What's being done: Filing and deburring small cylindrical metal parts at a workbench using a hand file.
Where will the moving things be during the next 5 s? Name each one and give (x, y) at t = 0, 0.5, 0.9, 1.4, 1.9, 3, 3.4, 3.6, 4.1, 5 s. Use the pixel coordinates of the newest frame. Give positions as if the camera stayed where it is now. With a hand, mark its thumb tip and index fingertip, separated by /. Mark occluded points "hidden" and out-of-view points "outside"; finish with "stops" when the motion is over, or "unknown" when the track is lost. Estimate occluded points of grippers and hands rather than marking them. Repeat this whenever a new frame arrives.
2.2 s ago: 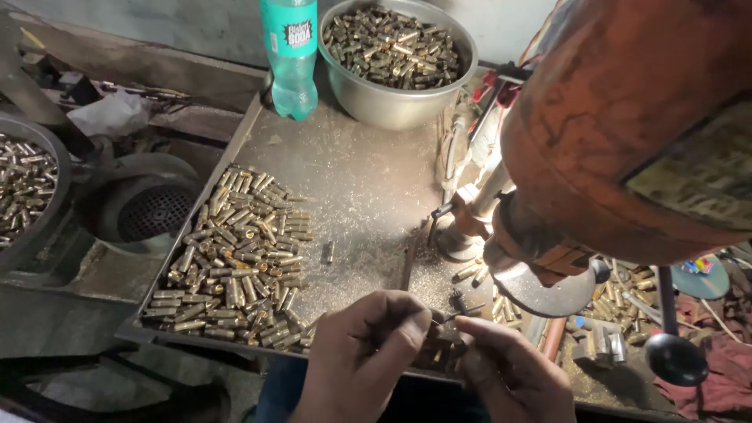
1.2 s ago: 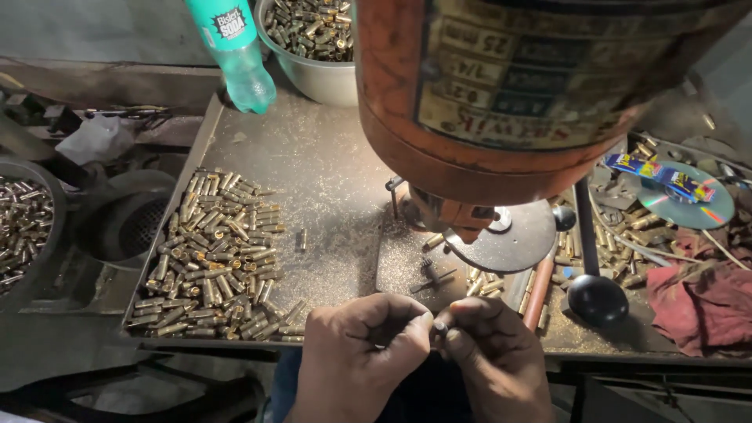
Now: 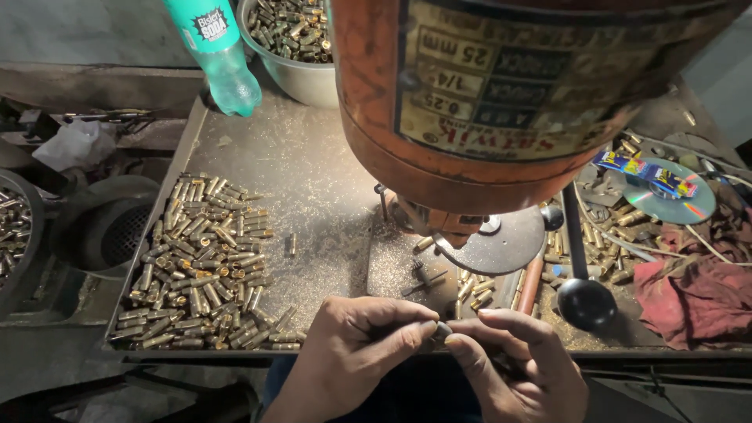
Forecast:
small cylindrical steel part: (442, 333) (447, 332) (442, 324) (443, 322) (445, 324) (445, 351) (449, 348) (450, 352) (454, 356) hidden
left hand: (423, 332)/(430, 326) (430, 338)/(442, 319) (431, 327)/(436, 312) (436, 330)/(432, 303) (437, 328)/(439, 303) (423, 357)/(418, 329) (415, 341)/(430, 324) (437, 364)/(446, 344) (448, 362)/(450, 351) (484, 349)/(464, 302)
right hand: (458, 341)/(486, 316) (464, 345)/(497, 319) (452, 345)/(459, 324) (457, 346)/(459, 330) (461, 347)/(464, 332) (462, 364)/(466, 344) (466, 363)/(470, 342) (467, 365)/(472, 344) (467, 366)/(461, 351) (531, 336)/(541, 316)

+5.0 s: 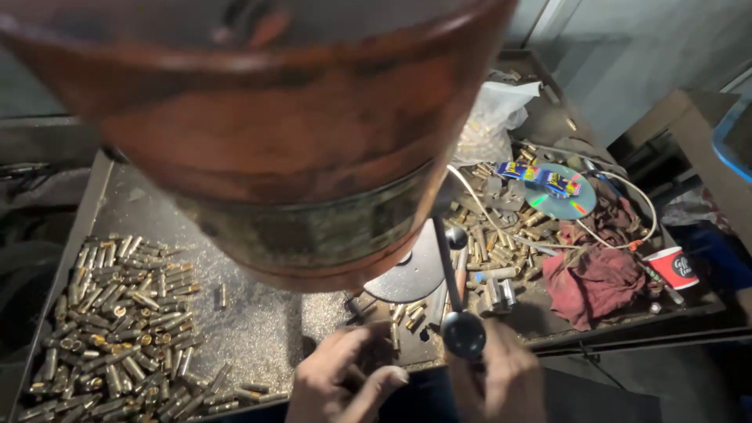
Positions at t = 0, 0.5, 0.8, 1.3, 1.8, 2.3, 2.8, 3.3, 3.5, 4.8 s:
small cylindrical steel part: hidden hidden hidden hidden (417, 293) (418, 290) (412, 292) (410, 293) (407, 295) (312, 363)
flat grey hand file: (439, 302) (496, 293) (532, 288) (385, 317) (385, 314) (382, 320) (389, 317) (388, 314) (386, 316) (302, 361)
left hand: (399, 371)/(379, 329) (379, 364)/(371, 340) (387, 357)/(372, 322) (385, 333)/(368, 314) (377, 322)/(364, 302) (388, 327)/(367, 305) (392, 336)/(372, 299) (389, 336)/(370, 303) (385, 336)/(368, 304) (300, 375)/(279, 355)
right hand: (443, 347)/(452, 326) (437, 312)/(454, 292) (556, 318)/(559, 299) (450, 316)/(440, 279) (425, 307)/(433, 282) (426, 306)/(434, 288) (421, 303)/(425, 287) (419, 305)/(422, 284) (416, 306)/(420, 282) (322, 372)/(318, 353)

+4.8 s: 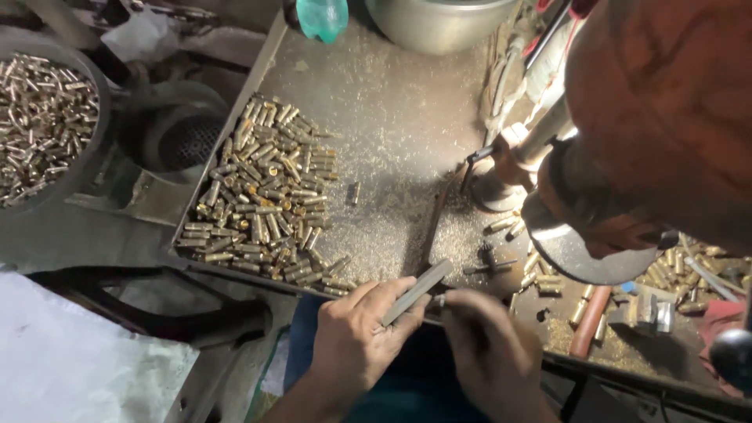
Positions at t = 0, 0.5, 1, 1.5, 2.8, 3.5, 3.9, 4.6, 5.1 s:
small cylindrical steel part: (439, 302) hidden hidden hidden outside outside outside hidden hidden
flat grey hand file: (415, 294) (419, 286) (361, 311) (353, 301) (532, 365) hidden hidden (561, 310) (364, 283)
red cloth rag: (723, 335) (723, 335) (723, 335) (723, 335) (742, 358) outside outside outside (743, 366)
left hand: (422, 308)/(408, 280) (405, 312)/(398, 245) (364, 320)/(356, 298) (358, 308)/(367, 278) (529, 363)/(539, 339) (724, 368)/(740, 372) (728, 344)/(736, 362) (554, 295)/(575, 287) (350, 274)/(366, 241)
right hand: (446, 315)/(451, 296) (450, 306)/(454, 279) (513, 345)/(523, 329) (696, 332)/(735, 332) (749, 384)/outside outside outside (698, 296)/(745, 282) unknown

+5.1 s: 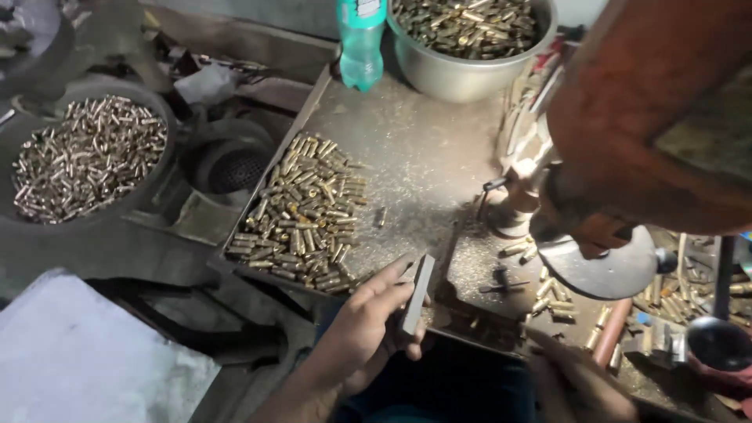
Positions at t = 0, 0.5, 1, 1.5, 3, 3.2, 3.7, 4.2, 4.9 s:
small cylindrical steel part: hidden (447, 322) (477, 321) (512, 325) (523, 329) (523, 328) (523, 330) stops
flat grey hand file: (417, 296) (416, 309) (451, 328) (488, 333) (497, 332) (495, 331) (497, 333) stops
left hand: (406, 285)/(421, 259) (412, 287)/(435, 265) (449, 291)/(476, 280) (493, 290)/(513, 277) (502, 294)/(521, 285) (502, 293)/(521, 287) (504, 295)/(523, 288) (501, 294)/(519, 288) (506, 297)/(526, 288)

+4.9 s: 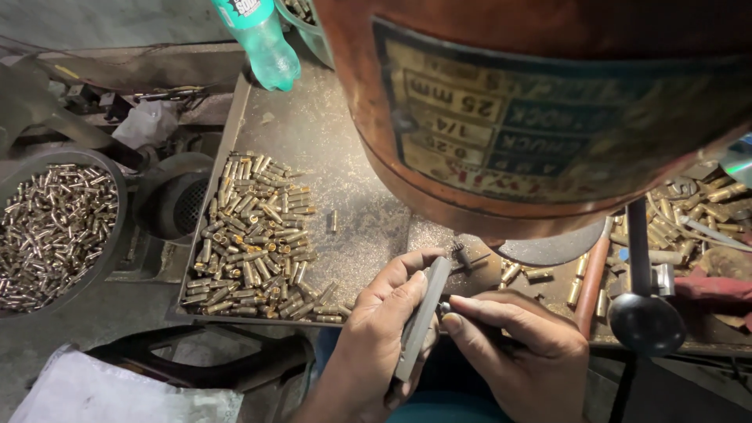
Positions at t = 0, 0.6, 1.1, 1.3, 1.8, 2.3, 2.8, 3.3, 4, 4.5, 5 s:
small cylindrical steel part: (445, 308) (444, 308) (447, 311) (445, 314) (445, 315) (451, 306) (448, 318) (447, 318) (454, 305) (445, 326) (458, 302)
left hand: (415, 277)/(443, 256) (414, 279)/(443, 258) (417, 283)/(445, 262) (418, 283)/(446, 266) (418, 283)/(446, 265) (419, 285)/(449, 269) (421, 284)/(452, 269) stops

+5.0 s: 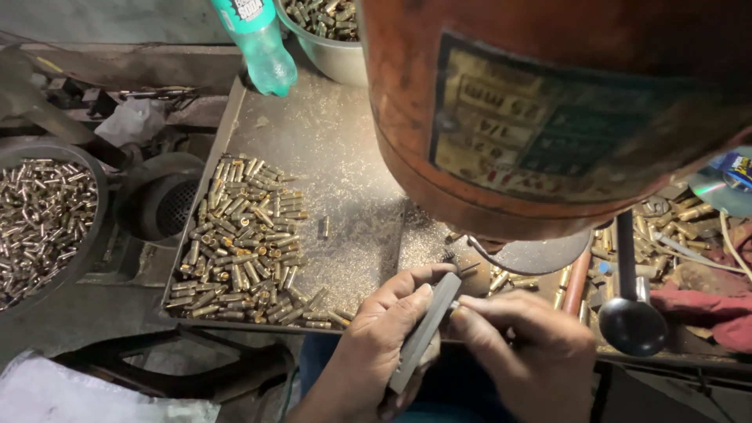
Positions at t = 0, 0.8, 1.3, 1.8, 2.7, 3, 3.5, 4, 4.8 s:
small cylindrical steel part: (455, 307) (447, 321) (457, 304) (443, 332) (446, 325) (451, 329) (447, 331) (446, 332) (449, 325)
flat grey hand file: (424, 333) (422, 336) (426, 333) (425, 335) (423, 334) (404, 326) (373, 341) hidden hidden
left hand: (420, 290)/(451, 278) (422, 292)/(454, 279) (421, 291)/(452, 279) (422, 291)/(452, 280) (418, 293)/(449, 280) (400, 287)/(428, 270) (373, 296)/(392, 280) (410, 323)/(414, 312) (404, 304)/(406, 302)
right hand: (458, 328)/(460, 311) (456, 326)/(460, 310) (457, 327)/(458, 312) (458, 332)/(459, 315) (453, 337)/(457, 323) (456, 342)/(468, 322) (446, 344)/(462, 327) (457, 345)/(456, 326) (454, 343)/(463, 323)

